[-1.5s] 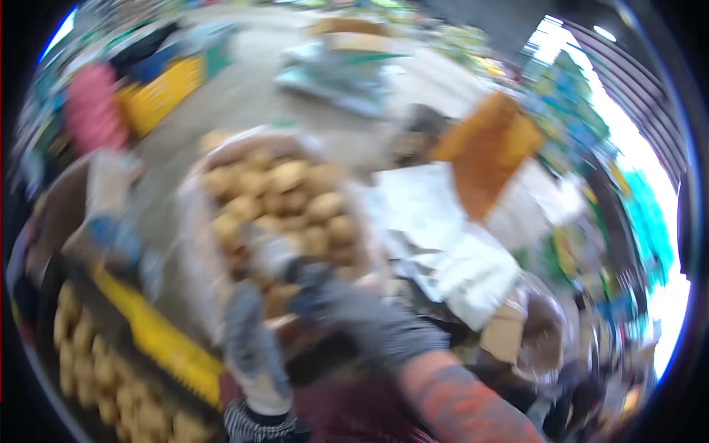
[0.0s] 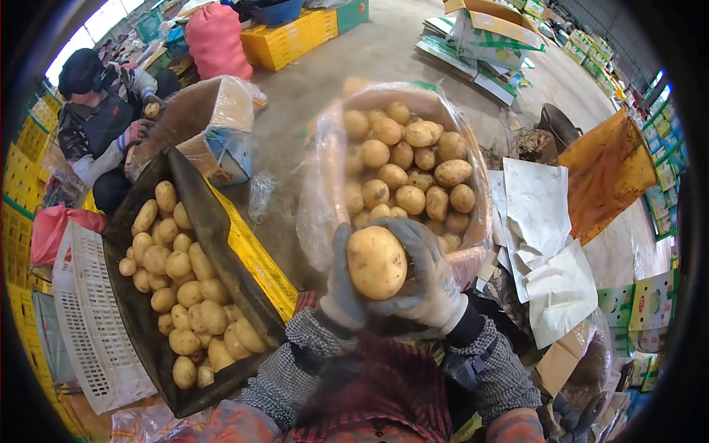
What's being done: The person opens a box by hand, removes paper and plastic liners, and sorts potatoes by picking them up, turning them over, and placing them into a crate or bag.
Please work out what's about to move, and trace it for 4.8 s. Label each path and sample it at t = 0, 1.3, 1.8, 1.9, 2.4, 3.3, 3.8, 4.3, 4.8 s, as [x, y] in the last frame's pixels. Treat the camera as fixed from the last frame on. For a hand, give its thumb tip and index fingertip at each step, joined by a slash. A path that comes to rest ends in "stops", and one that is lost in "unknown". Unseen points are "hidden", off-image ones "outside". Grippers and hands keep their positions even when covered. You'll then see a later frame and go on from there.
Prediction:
large round potato: [377, 262] [291, 345] [217, 296] stops
large yellow potato: hidden hidden hidden hidden [405, 193] [416, 258] [379, 289] [209, 355] [196, 335]
left hand: [339, 227]/[387, 221] [247, 351]/[263, 318] [221, 298]/[208, 277] [233, 303]/[220, 280] [376, 250]/[369, 231] [385, 269]/[373, 235] [361, 307]/[361, 266] [211, 366]/[202, 347] [202, 333]/[199, 316]
right hand: [377, 286]/[393, 223] [425, 223]/[416, 211] [448, 213]/[445, 199] [437, 213]/[439, 194] [405, 209]/[401, 184] [420, 273]/[406, 245] [397, 307]/[382, 268] [409, 242]/[400, 236] [426, 225]/[427, 209]

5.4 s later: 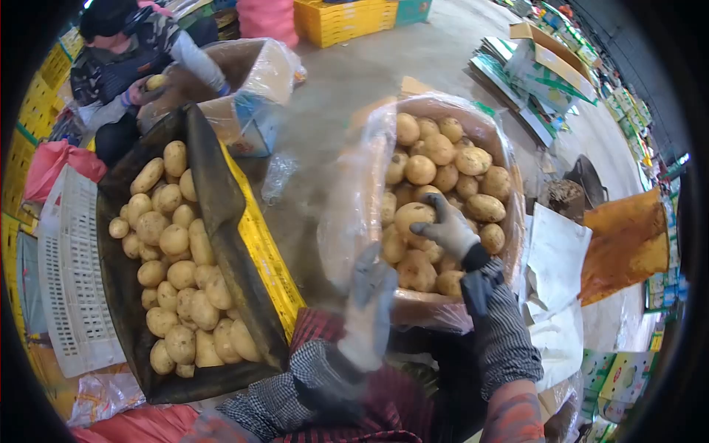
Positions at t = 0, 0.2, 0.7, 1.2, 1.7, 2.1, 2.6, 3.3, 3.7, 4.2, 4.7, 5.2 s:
oval potato with dark spots: [414, 220] [433, 281] [446, 300] [444, 306] [438, 312] [369, 374] [197, 250] [204, 249] stops
large plump speckled potato: hidden hidden hidden hidden hidden hidden hidden [438, 248] [438, 306] [451, 312] [429, 307] [358, 375]
left hand: [396, 283]/[383, 251] [415, 283]/[414, 253] [447, 328]/[434, 277] [458, 345]/[422, 268] [419, 311]/[407, 256] [374, 397]/[355, 345] [209, 256]/[200, 232] [400, 301]/[394, 262] [426, 332]/[417, 278] [427, 318]/[432, 289] [420, 328]/[423, 273] [331, 382]/[349, 332]
right hand: [415, 231]/[422, 199] [438, 298]/[446, 248] [474, 299]/[475, 269] [475, 334]/[461, 270] [449, 346]/[467, 293] [475, 291]/[469, 273] [502, 262]/[497, 248] [451, 270]/[448, 242] [446, 319]/[453, 291] [484, 315]/[463, 290] [437, 349]/[479, 285] [455, 320]/[448, 293]

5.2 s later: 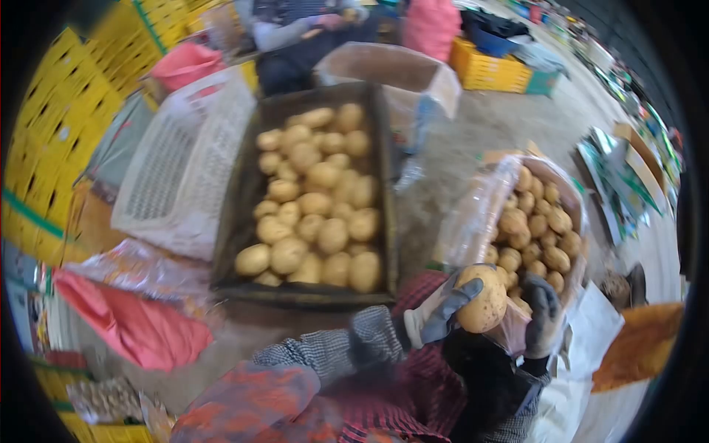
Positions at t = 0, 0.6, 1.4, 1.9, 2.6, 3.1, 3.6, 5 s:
large plump speckled potato: [480, 298] [302, 256] [308, 264] stops
oval potato with dirt patches: hidden hidden hidden [554, 276] [539, 291] [527, 287] [521, 300] hidden
left hand: [473, 286]/[483, 267] [307, 247]/[308, 233] [298, 233]/[301, 233] [339, 228]/[339, 203] [541, 307]/[541, 261] [537, 279]/[532, 262] [519, 308]/[531, 273] [264, 231]/[253, 212]
right hand: [536, 294]/[533, 279] [530, 281]/[524, 274] [548, 289]/[559, 279] [559, 285]/[561, 268] [529, 310]/[558, 278] [511, 309]/[544, 275] [536, 297]/[538, 282] [525, 280]/[526, 269]

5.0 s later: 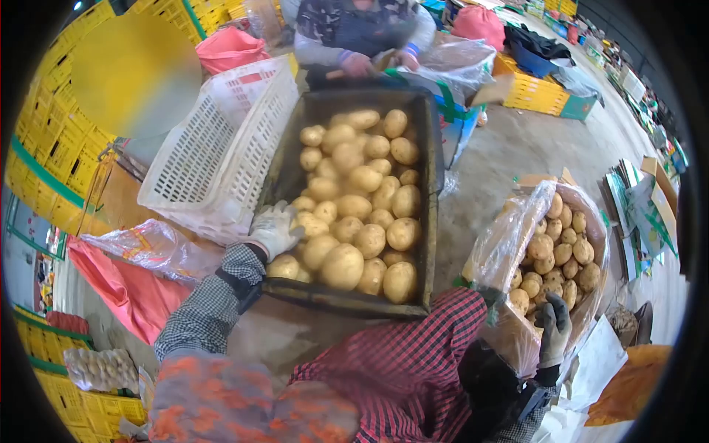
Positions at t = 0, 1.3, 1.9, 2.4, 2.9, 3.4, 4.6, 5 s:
left hand: [301, 228]/[292, 208] [299, 224]/[296, 207] [359, 207]/[355, 180] [551, 315]/[554, 303] [572, 364]/[586, 337] [557, 301]/[562, 311] [574, 312]/[581, 314] [572, 311]/[577, 314]
right hand: [548, 307]/[550, 296] [563, 315]/[567, 305] [530, 286]/[527, 282] [572, 331]/[592, 302] [566, 325]/[575, 303] [564, 308]/[557, 293] [569, 321]/[569, 305] [558, 317]/[567, 300]

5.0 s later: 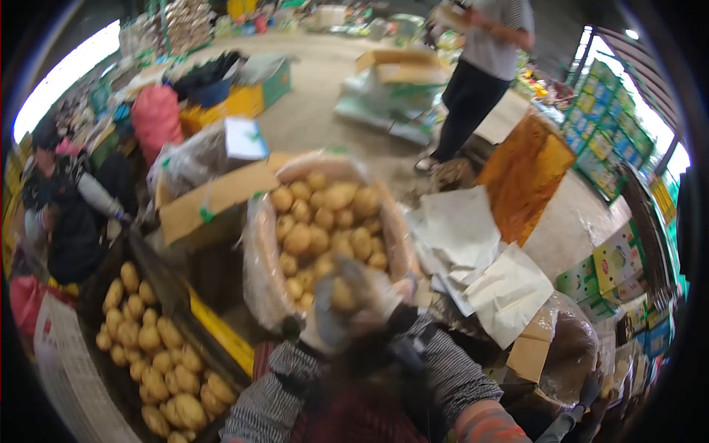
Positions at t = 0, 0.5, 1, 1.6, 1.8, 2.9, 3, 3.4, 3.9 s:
medium yellow potato: [345, 293] [334, 282] [183, 382] hidden hidden hidden hidden hidden hidden
long oval potato: hidden hidden [342, 255] [342, 255] [342, 255] [327, 241] [329, 244] [360, 274] [352, 275]
left hand: [333, 280]/[347, 269] [329, 282]/[336, 265] [194, 383]/[181, 364] [145, 394]/[138, 380] [153, 341]/[138, 322] [334, 238]/[331, 229] [330, 238]/[328, 232] [337, 276]/[345, 256] [325, 269]/[342, 253]
right hand: [347, 280]/[339, 261] [339, 293]/[335, 257] [364, 264]/[359, 253] [365, 270]/[364, 258] [352, 291]/[349, 271] [364, 299]/[360, 279] [369, 288]/[366, 267] [366, 286]/[376, 244] [397, 250]/[381, 242]

